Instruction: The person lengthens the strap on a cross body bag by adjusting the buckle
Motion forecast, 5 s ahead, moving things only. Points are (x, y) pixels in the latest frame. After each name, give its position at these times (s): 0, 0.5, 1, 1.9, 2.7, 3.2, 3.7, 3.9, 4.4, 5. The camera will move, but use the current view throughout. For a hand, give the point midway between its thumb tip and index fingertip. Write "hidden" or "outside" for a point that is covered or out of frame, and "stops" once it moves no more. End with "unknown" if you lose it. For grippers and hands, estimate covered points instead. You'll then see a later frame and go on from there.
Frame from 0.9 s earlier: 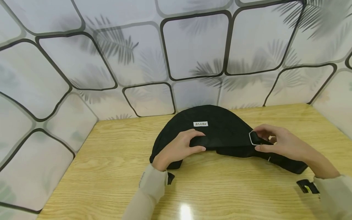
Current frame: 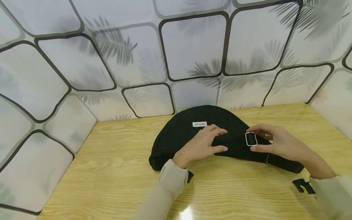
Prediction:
left hand: (227, 140) (246, 142) (244, 143) (243, 140) (244, 143) (242, 141) (245, 147) (245, 145) (242, 146) (232, 144)

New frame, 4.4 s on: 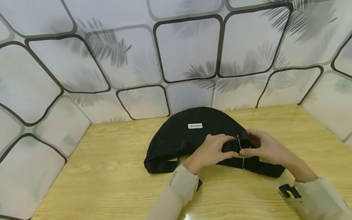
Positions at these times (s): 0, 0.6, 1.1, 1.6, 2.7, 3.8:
left hand: (237, 146) (227, 145) (220, 146) (212, 147) (184, 156) (227, 155)
right hand: (238, 144) (243, 145) (255, 146) (267, 146) (270, 151) (276, 156)

